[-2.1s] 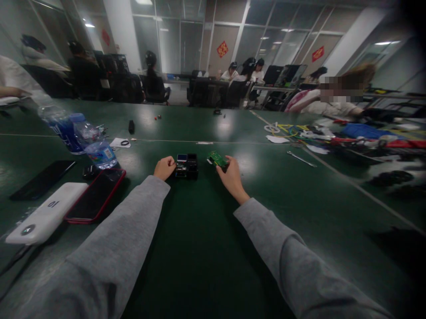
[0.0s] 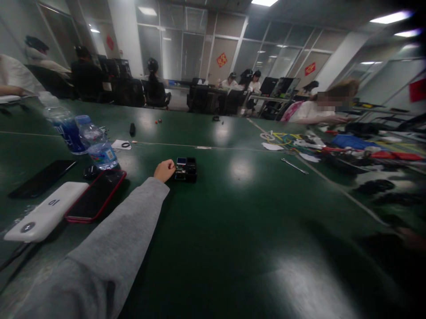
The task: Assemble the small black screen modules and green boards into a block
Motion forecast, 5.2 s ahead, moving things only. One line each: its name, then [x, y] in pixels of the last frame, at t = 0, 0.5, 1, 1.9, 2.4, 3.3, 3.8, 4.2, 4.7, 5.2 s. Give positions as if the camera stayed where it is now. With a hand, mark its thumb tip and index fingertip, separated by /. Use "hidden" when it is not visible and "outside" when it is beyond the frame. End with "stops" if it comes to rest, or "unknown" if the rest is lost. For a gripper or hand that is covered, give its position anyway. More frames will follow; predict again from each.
circuit board with small screen: [181, 169] [181, 169] [181, 169] [181, 169] [181, 169] [181, 169] [181, 169] [181, 169] [191, 166] [197, 167]
empty black plastic case: [191, 169] [191, 169] [191, 169] [195, 168] [203, 169] [207, 171] hidden hidden hidden hidden
left hand: [174, 168]/[170, 170] [174, 168]/[170, 170] [174, 168]/[170, 170] [178, 170]/[173, 172] [179, 173]/[175, 174] [180, 173]/[174, 174] [179, 172]/[175, 173] [179, 172]/[178, 170] [185, 174]/[184, 170] [183, 172]/[184, 170]

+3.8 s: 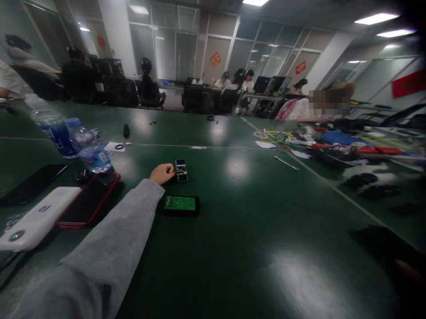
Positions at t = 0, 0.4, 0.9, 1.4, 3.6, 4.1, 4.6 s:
circuit board with small screen: [181, 170] [181, 170] [185, 167] [191, 167] hidden hidden hidden
left hand: [174, 173]/[170, 174] [174, 173]/[173, 171] [180, 174]/[179, 171] stops

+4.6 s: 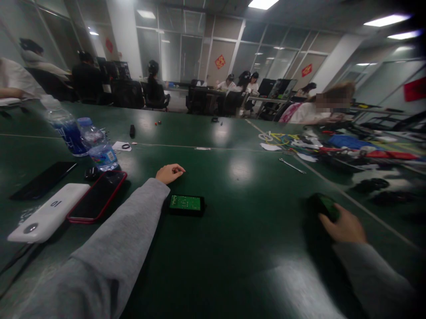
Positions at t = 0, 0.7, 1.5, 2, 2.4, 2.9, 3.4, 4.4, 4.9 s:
black module with green board: hidden [190, 168] [194, 171] [192, 174] [190, 178] stops

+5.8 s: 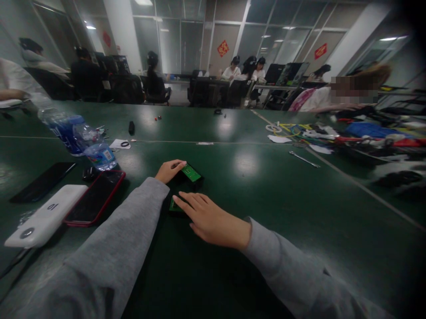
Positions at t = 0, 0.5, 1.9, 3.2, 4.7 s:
green board with small screen: [181, 205] [226, 186] [196, 178] [194, 198] [194, 201]
black plastic module case: [182, 212] [226, 190] [198, 185] [196, 206] [195, 209]
black module with green board: [192, 175] [191, 174] [183, 183] [178, 210] [176, 216]
left hand: [185, 164]/[186, 164] [185, 163]/[186, 164] [188, 173]/[190, 168] [184, 197]/[186, 190] [182, 212]/[186, 194]
right hand: [191, 226]/[173, 199] [235, 196]/[220, 177] [192, 201]/[195, 184] [193, 202]/[192, 194] [192, 206]/[191, 197]

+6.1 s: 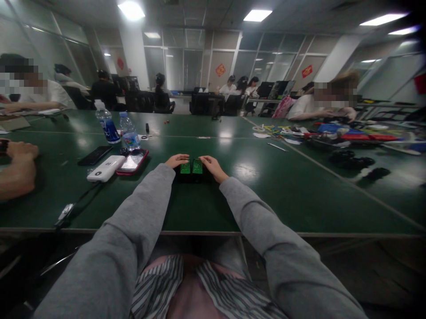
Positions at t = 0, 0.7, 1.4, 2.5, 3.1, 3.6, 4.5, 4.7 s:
green board with small screen: [197, 167] [197, 167] [197, 168] [198, 167] [197, 167] [196, 163] [193, 157] [192, 162]
black plastic module case: [198, 172] [197, 173] [197, 173] [198, 172] [197, 171] [196, 167] [193, 161] [193, 160]
black module with green board: [186, 168] [186, 170] [187, 171] [186, 168] [186, 169] [184, 164] [179, 155] [179, 156]
left hand: [190, 162]/[190, 157] [193, 162]/[193, 160] [193, 162]/[193, 161] [184, 173]/[190, 156] [183, 180]/[190, 156] [185, 174]/[184, 151] [184, 156]/[183, 149] [184, 157]/[183, 151]
right hand: [200, 158]/[199, 158] [197, 159]/[197, 159] [206, 153]/[199, 155] [196, 179]/[194, 157] [195, 181]/[195, 156] [193, 174]/[198, 153] [197, 167]/[200, 157] [198, 170]/[197, 157]

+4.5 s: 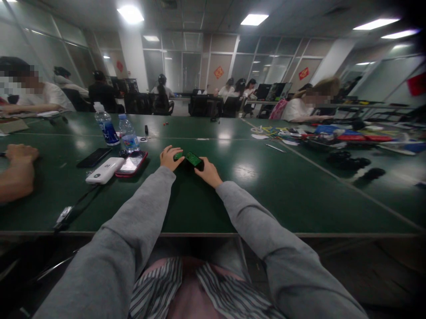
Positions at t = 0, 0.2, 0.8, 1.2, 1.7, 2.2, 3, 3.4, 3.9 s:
green board with small screen: [192, 159] [191, 164] hidden hidden hidden hidden [209, 158] stops
black plastic module case: [192, 163] [192, 161] [192, 165] [193, 164] [204, 152] [205, 154] [219, 147] [223, 157] [223, 156]
right hand: [196, 169]/[199, 158] [197, 171]/[196, 159] [196, 175]/[194, 162] [195, 170]/[193, 161] [208, 163]/[199, 156] [202, 167]/[197, 160] [215, 154]/[223, 142] [219, 161]/[227, 153] [222, 151]/[228, 144]

